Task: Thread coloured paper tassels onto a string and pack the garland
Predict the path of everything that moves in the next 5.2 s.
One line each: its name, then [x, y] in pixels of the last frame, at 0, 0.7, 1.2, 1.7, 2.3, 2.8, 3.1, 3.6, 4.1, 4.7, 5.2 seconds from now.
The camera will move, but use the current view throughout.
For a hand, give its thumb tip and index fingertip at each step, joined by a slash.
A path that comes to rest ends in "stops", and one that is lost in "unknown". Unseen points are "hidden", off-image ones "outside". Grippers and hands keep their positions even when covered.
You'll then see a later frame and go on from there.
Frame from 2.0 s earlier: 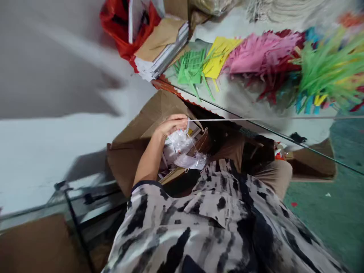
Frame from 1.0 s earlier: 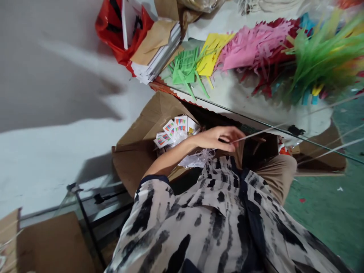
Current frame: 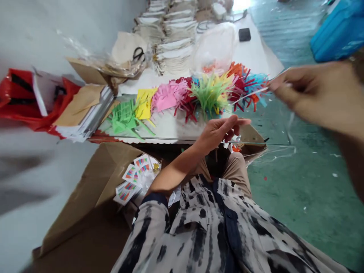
white string: [256, 93] [227, 145] [224, 137] [242, 141] [257, 144] [313, 103] [307, 113] [277, 110] [265, 115] [249, 119] [245, 116]
orange paper tassel: [259, 96] [259, 96] [259, 96] [259, 96] [260, 96] [290, 88] [282, 99] [249, 132] [240, 134] [227, 135] [225, 133]
left hand: [239, 117]/[248, 128] [218, 113]/[219, 123] [224, 118]/[225, 126] [227, 115]/[232, 115] [238, 107]/[245, 106] [250, 105]/[253, 105] [265, 101]/[268, 101] [263, 116]/[262, 114] [255, 118]/[248, 116] [241, 116]/[237, 115] [242, 116]/[235, 118]
right hand: [267, 94]/[266, 102] [224, 127]/[217, 129] [224, 112]/[219, 114] unknown

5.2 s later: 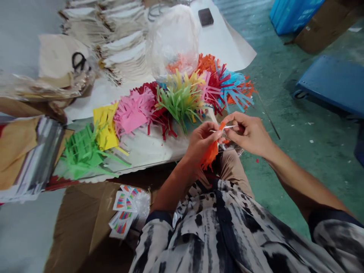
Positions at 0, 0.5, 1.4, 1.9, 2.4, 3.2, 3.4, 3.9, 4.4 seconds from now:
white string: [229, 127] [228, 126] [248, 112] [256, 97] [245, 96] hidden hidden hidden hidden
orange paper tassel: [211, 152] [217, 151] [224, 142] [231, 132] [229, 134] [221, 138] stops
blue paper tassel: [233, 87] [233, 87] [233, 87] [233, 87] [233, 87] [233, 87] [233, 87] [238, 84] [243, 80]
left hand: [226, 133]/[218, 132] [225, 127]/[219, 128] [239, 130]/[230, 129] [225, 108]/[223, 107] [232, 113]/[228, 115] [215, 103]/[220, 107] [214, 102]/[218, 105] [226, 106]/[227, 111] [230, 85]/[231, 81]
right hand: [227, 130]/[222, 126] [233, 125]/[231, 108] [253, 103]/[250, 110] [254, 92]/[251, 99] [246, 95]/[242, 101] [234, 110]/[231, 112] [232, 114]/[231, 115] [235, 115]/[234, 117] [238, 110]/[235, 112]

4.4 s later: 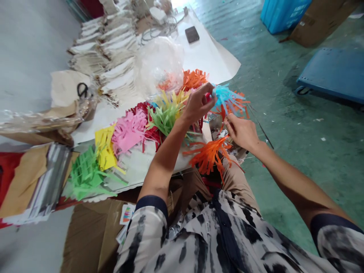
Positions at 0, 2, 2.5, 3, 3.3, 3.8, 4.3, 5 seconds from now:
white string: hidden hidden [227, 129] [214, 133] [211, 132] [207, 129] [204, 132] [209, 135]
orange paper tassel: [210, 153] hidden [221, 170] [211, 170] [210, 167] [211, 166] [208, 166] [210, 169]
blue paper tassel: [224, 96] hidden [206, 146] [202, 156] [201, 154] [203, 150] [203, 151] [206, 153]
left hand: [214, 100]/[215, 96] [214, 126]/[220, 126] [212, 135]/[214, 131] [206, 141]/[205, 136] [201, 137]/[202, 135] [200, 132]/[200, 133] [201, 132]/[202, 133] [210, 141]/[207, 140]

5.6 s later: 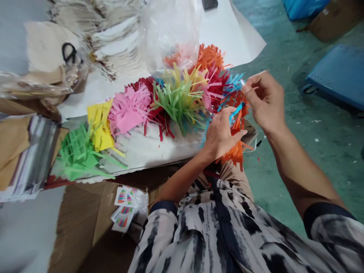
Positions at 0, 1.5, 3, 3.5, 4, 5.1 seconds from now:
white string: [243, 83] hidden hidden [221, 74] [214, 84] hidden
orange paper tassel: [235, 148] hidden [252, 147] [249, 137] [242, 139] hidden
blue paper tassel: [229, 121] hidden [228, 145] [229, 135] [222, 139] hidden
dark red paper tassel: [216, 86] [216, 86] [178, 47] [201, 96] [210, 104] [206, 118]
left hand: [242, 129]/[237, 112] [206, 113]/[216, 107] [145, 7]/[158, 23] [202, 72]/[200, 81] [210, 95]/[212, 91] [213, 99]/[207, 102]

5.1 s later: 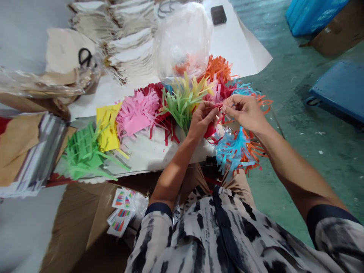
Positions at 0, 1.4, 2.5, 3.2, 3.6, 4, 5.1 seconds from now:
white string: hidden [224, 112] [229, 102] [274, 65] [263, 76] [260, 77] [264, 80]
orange paper tassel: hidden [253, 155] [250, 151] [261, 143] [262, 145] [261, 145] [265, 135]
blue paper tassel: hidden [232, 150] [231, 149] [249, 139] [248, 144] [247, 143] [278, 144]
dark red paper tassel: [213, 125] [217, 128] [222, 118] [240, 135] [232, 143] [228, 140] [244, 142]
pink paper tassel: [215, 92] [215, 92] [215, 92] [215, 92] [215, 92] [225, 93] [214, 89]
left hand: [221, 108]/[214, 110] [222, 107]/[218, 114] [226, 106]/[222, 104] [247, 145]/[243, 128] [216, 124]/[220, 130] [216, 105]/[218, 104] [210, 74]/[207, 78]

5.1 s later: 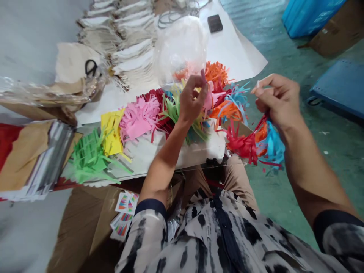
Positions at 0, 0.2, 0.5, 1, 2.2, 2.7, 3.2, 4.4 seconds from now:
white string: [258, 85] [246, 84] [224, 94] [223, 96] [226, 104] [225, 104] [224, 103] [227, 106]
orange paper tassel: [262, 136] [248, 136] [254, 148] [256, 151] [255, 155] stops
blue paper tassel: [274, 146] [260, 146] [249, 148] [245, 147] [245, 152] stops
dark red paper tassel: [243, 144] [233, 143] [220, 141] [217, 139] [217, 143] stops
pink paper tassel: [208, 96] [214, 100] [218, 102] [219, 110] [217, 114] [220, 114] stops
left hand: [207, 80]/[204, 84] [216, 88]/[213, 89] [221, 96]/[222, 91] [224, 103]/[224, 104] [227, 110]/[219, 111] [223, 104]/[218, 109] [221, 103]/[217, 108] [228, 109]/[222, 112]
right hand: [256, 92]/[260, 91] [242, 89]/[244, 93] [221, 95]/[225, 97] [224, 93]/[223, 98] [218, 104]/[224, 108] unknown

